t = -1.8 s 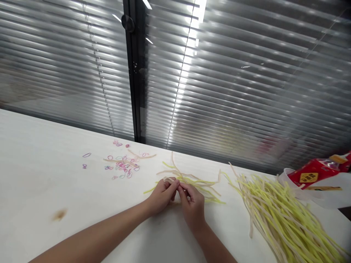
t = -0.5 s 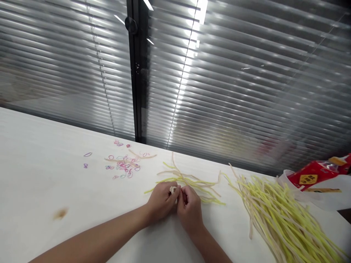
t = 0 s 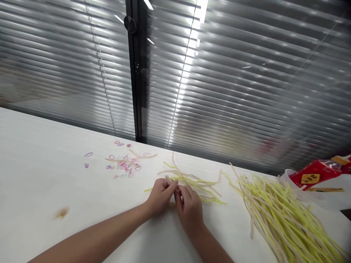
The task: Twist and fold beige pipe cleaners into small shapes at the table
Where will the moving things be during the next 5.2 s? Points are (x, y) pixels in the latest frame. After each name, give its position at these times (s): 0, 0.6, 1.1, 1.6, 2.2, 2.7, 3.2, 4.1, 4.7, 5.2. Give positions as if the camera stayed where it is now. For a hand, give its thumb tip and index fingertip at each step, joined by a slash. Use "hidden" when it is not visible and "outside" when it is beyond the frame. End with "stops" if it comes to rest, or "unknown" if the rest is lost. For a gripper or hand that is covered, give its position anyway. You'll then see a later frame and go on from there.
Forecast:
folded beige pipe cleaner: (171, 183) (172, 183) (174, 190) (171, 183) (171, 183) (173, 187) (173, 187) (192, 183) (163, 204) (49, 168)
folded beige pipe cleaner: (172, 205) (172, 205) (172, 205) (172, 205) (172, 205) (172, 205) (175, 205) (180, 207) (160, 201) (46, 170)
left hand: (178, 180)/(172, 196) (178, 181)/(169, 193) (180, 188)/(172, 199) (178, 181)/(175, 197) (177, 182)/(170, 196) (181, 185)/(174, 199) (181, 187)/(177, 202) (178, 215)/(179, 207) (163, 195)/(163, 194) (50, 162)/(46, 159)
right hand: (179, 192)/(175, 189) (180, 189)/(176, 191) (180, 188)/(179, 197) (175, 192)/(175, 197) (175, 193)/(174, 197) (181, 192)/(181, 203) (180, 191)/(182, 203) (189, 189)/(192, 200) (162, 213)/(167, 220) (163, 212)/(164, 216)

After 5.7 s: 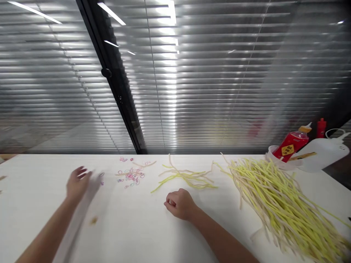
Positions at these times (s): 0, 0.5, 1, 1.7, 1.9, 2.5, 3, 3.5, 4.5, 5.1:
beige pipe cleaner: (186, 172) (186, 172) (183, 176) (186, 176) (187, 182) (185, 180) (185, 184) (181, 186) (178, 185) (178, 185)
left hand: (94, 170)/(91, 167) (176, 175)/(180, 169) (178, 177)/(181, 176) (178, 179)/(181, 177) (179, 182)/(180, 182) (180, 179)/(182, 180) (178, 172)/(176, 166) (177, 170)/(179, 168) (177, 170)/(179, 172) (178, 172)/(182, 172)
right hand: (168, 203)/(169, 206) (172, 187)/(176, 192) (179, 178)/(179, 179) (190, 171)/(189, 171) (196, 168)/(191, 167) (188, 171)/(182, 174) (192, 177)/(178, 187) (187, 179)/(174, 197) (178, 186)/(175, 205) (177, 188)/(175, 206)

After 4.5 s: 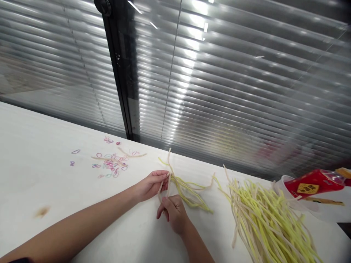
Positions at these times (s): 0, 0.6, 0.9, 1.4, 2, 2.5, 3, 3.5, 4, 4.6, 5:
beige pipe cleaner: (164, 192) (164, 192) (165, 192) (164, 191) (164, 191) (162, 192) (163, 191) (163, 192) (170, 188) (168, 188) (163, 182)
left hand: (169, 176)/(171, 177) (169, 178)/(174, 179) (168, 179)/(173, 180) (168, 179)/(171, 182) (167, 175)/(166, 178) (165, 171)/(164, 174) (165, 172)/(165, 175) (166, 174)/(167, 178) (173, 183)/(179, 186) (171, 180)/(177, 186) (166, 170)/(172, 173)
right hand: (164, 196)/(154, 219) (162, 198)/(154, 221) (162, 200)/(154, 222) (161, 200)/(153, 222) (168, 193)/(155, 203) (164, 192)/(161, 185) (161, 193)/(162, 200) (162, 194)/(162, 203) (168, 188)/(167, 196) (165, 189)/(164, 195) (157, 199)/(160, 199)

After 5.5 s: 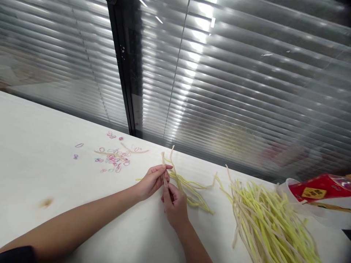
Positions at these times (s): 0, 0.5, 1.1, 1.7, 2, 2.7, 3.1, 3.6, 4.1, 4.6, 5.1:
beige pipe cleaner: (165, 177) (166, 179) (168, 179) (176, 182) (175, 182) (175, 181) (175, 180) (173, 177) (174, 177) (173, 185) (172, 189)
left hand: (165, 166)/(171, 167) (166, 166)/(171, 165) (169, 169)/(174, 171) (175, 177)/(179, 188) (176, 179)/(180, 189) (177, 184)/(184, 191) (177, 185)/(179, 196) (176, 184)/(181, 193) (177, 184)/(176, 196) (175, 190)/(170, 199) (175, 193)/(166, 202)
right hand: (165, 189)/(164, 199) (166, 188)/(160, 188) (168, 186)/(167, 188) (178, 182)/(175, 185) (179, 182)/(178, 186) (176, 182)/(177, 186) (179, 182)/(178, 183) (177, 183)/(175, 181) (177, 183)/(177, 176) (176, 184)/(175, 182) (175, 185)/(176, 186)

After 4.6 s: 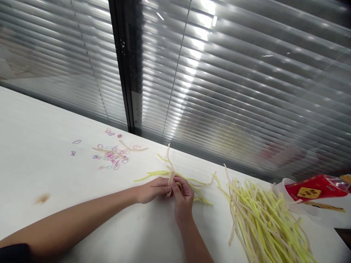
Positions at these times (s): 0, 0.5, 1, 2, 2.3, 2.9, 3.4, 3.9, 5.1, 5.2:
beige pipe cleaner: (171, 183) (170, 187) (176, 183) (176, 181) (176, 179) (179, 182) (181, 184) (181, 184) (167, 195) (165, 212)
left hand: (174, 188)/(168, 197) (173, 191)/(164, 200) (177, 193)/(167, 199) (176, 189)/(176, 199) (175, 186)/(168, 198) (174, 190)/(168, 203) (174, 190)/(169, 207) (174, 194)/(166, 202) (164, 161)/(170, 163) (164, 162)/(170, 163)
right hand: (174, 182)/(173, 180) (173, 183)/(174, 185) (179, 180)/(183, 181) (178, 180)/(183, 183) (177, 180)/(179, 173) (173, 183)/(174, 187) (173, 185)/(175, 189) (175, 182)/(179, 189) (163, 187)/(164, 183) (164, 186)/(164, 180)

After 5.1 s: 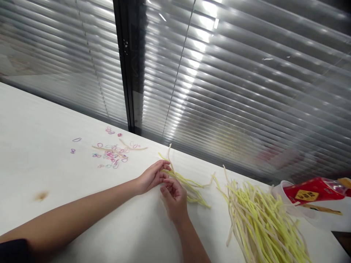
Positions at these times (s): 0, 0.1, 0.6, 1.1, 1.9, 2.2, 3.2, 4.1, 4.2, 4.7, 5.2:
beige pipe cleaner: (166, 194) (164, 212) stops
beige pipe cleaner: (173, 169) (173, 169) (174, 168) (169, 167) (171, 174) (167, 179) (173, 183) (167, 189) (167, 189) (155, 206) (142, 197)
left hand: (164, 161)/(169, 163) (164, 161)/(169, 162) (167, 164)/(172, 163) (163, 160)/(167, 156) (168, 169)/(170, 167) (167, 167)/(168, 164) (170, 172)/(175, 171) (166, 163)/(170, 164) (165, 162)/(170, 162) (166, 167)/(170, 172) (170, 181)/(169, 192)
right hand: (162, 187)/(163, 182) (164, 186)/(163, 180) (166, 186)/(173, 171) (168, 184)/(172, 173) (172, 183)/(173, 172) (171, 183)/(170, 176) (181, 178)/(176, 178) (173, 181)/(173, 171) (173, 181)/(172, 171) (186, 192)/(177, 181) (180, 179)/(177, 179)

